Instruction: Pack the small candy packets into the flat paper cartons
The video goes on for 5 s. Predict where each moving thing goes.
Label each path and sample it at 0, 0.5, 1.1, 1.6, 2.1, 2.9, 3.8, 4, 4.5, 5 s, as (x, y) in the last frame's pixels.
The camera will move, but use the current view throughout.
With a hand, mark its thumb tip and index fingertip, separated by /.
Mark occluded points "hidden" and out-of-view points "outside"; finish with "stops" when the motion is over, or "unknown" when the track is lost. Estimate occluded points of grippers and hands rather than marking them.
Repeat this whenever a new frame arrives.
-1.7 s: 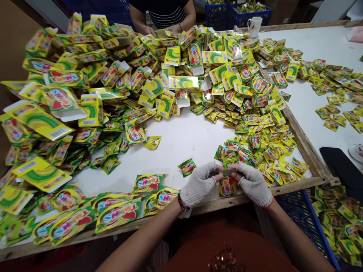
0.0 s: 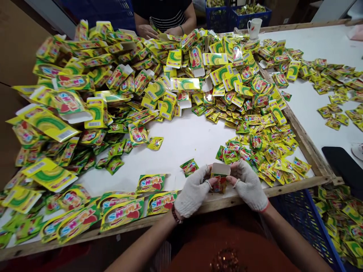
yellow-green candy carton: (219, 180) (217, 186) (216, 187) (213, 187) hidden hidden hidden hidden hidden hidden
yellow-green candy carton: (162, 202) (162, 202) (162, 202) (162, 202) (164, 203) (203, 183) (210, 190) (210, 190) (208, 189) (207, 189)
left hand: (217, 178)/(218, 170) (213, 177)/(214, 179) (214, 174)/(216, 177) (213, 189)/(218, 180) (163, 199)/(170, 194) (206, 181)/(206, 170) (210, 180)/(212, 180) (212, 179)/(213, 181) (209, 177)/(211, 183) (210, 177)/(208, 187)
right hand: (226, 176)/(229, 170) (225, 176)/(225, 180) (220, 174)/(219, 177) (224, 182)/(219, 182) unknown

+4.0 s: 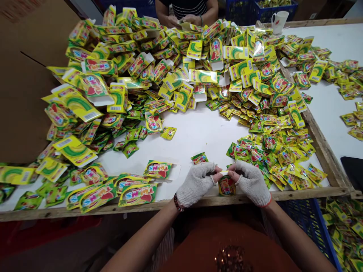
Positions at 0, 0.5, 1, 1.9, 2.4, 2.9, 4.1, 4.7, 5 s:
yellow-green candy carton: (158, 169) (158, 169) (158, 169) (158, 169) (158, 169) (161, 173) (227, 183) stops
left hand: (223, 173)/(223, 176) (220, 172)/(221, 178) (221, 172)/(218, 181) (222, 175)/(218, 186) (219, 180)/(225, 174) (166, 171)/(165, 167) (220, 173)/(220, 171) (224, 187)/(224, 183) (225, 183)/(227, 182)
right hand: (229, 171)/(227, 174) (230, 170)/(232, 178) (231, 170)/(233, 176) (235, 178)/(230, 171) (235, 175)/(233, 174) (313, 173)/(285, 171) (230, 170)/(227, 173) (232, 182)/(227, 180) (234, 181)/(227, 187)

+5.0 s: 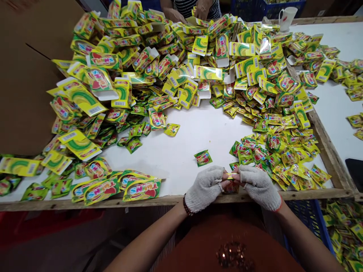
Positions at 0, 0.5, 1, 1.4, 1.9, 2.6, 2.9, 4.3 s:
yellow-green candy carton: (142, 190) (142, 190) (185, 180) (206, 182) (208, 185) (222, 189) (222, 193) hidden
yellow-green candy carton: (135, 180) (135, 180) (174, 167) (180, 163) (184, 162) (184, 162) (184, 162) (191, 164)
yellow-green candy carton: (102, 192) (102, 192) (152, 172) (159, 170) stops
yellow-green candy carton: (82, 190) (82, 190) (115, 180) (139, 173) stops
left hand: (229, 181)/(231, 180) (177, 168)/(169, 153) (159, 172)/(138, 162) (200, 177)/(208, 171) (205, 186)/(206, 181) (219, 175)/(219, 171) (221, 175)/(221, 167) (189, 167)/(194, 155)

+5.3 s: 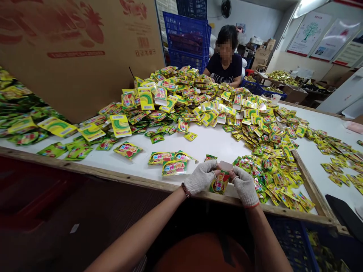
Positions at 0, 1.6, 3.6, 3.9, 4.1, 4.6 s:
yellow-green candy carton: (175, 168) (185, 171) (242, 181) hidden hidden hidden
yellow-green candy carton: (183, 156) (183, 156) (183, 156) (191, 158) (209, 156) (217, 170)
left hand: (221, 172)/(220, 172) (183, 168)/(185, 165) (201, 167)/(206, 160) (190, 160)/(191, 158) (206, 162)/(206, 160) (216, 174)/(218, 166)

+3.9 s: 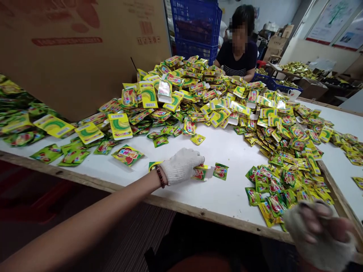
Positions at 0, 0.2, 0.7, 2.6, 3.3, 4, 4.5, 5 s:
yellow-green candy carton: (200, 172) (225, 177) (234, 196) hidden hidden hidden hidden hidden
yellow-green candy carton: (155, 166) (155, 166) (155, 166) (178, 172) (222, 199) (219, 202) hidden hidden
yellow-green candy carton: (128, 156) (128, 156) (128, 156) (128, 156) (128, 156) (128, 156) (128, 156) (144, 160)
left hand: (198, 171)/(199, 168) (219, 178)/(218, 174) (229, 193)/(232, 182) (182, 174)/(181, 170) (220, 194)/(223, 194) (221, 190)/(223, 192) (197, 195)/(209, 181) (144, 165)/(145, 156)
right hand: (320, 218)/(294, 211) (244, 194)/(245, 191) (241, 192)/(235, 188) (298, 213)/(280, 215) (231, 195)/(228, 194) (229, 193)/(225, 193) unknown

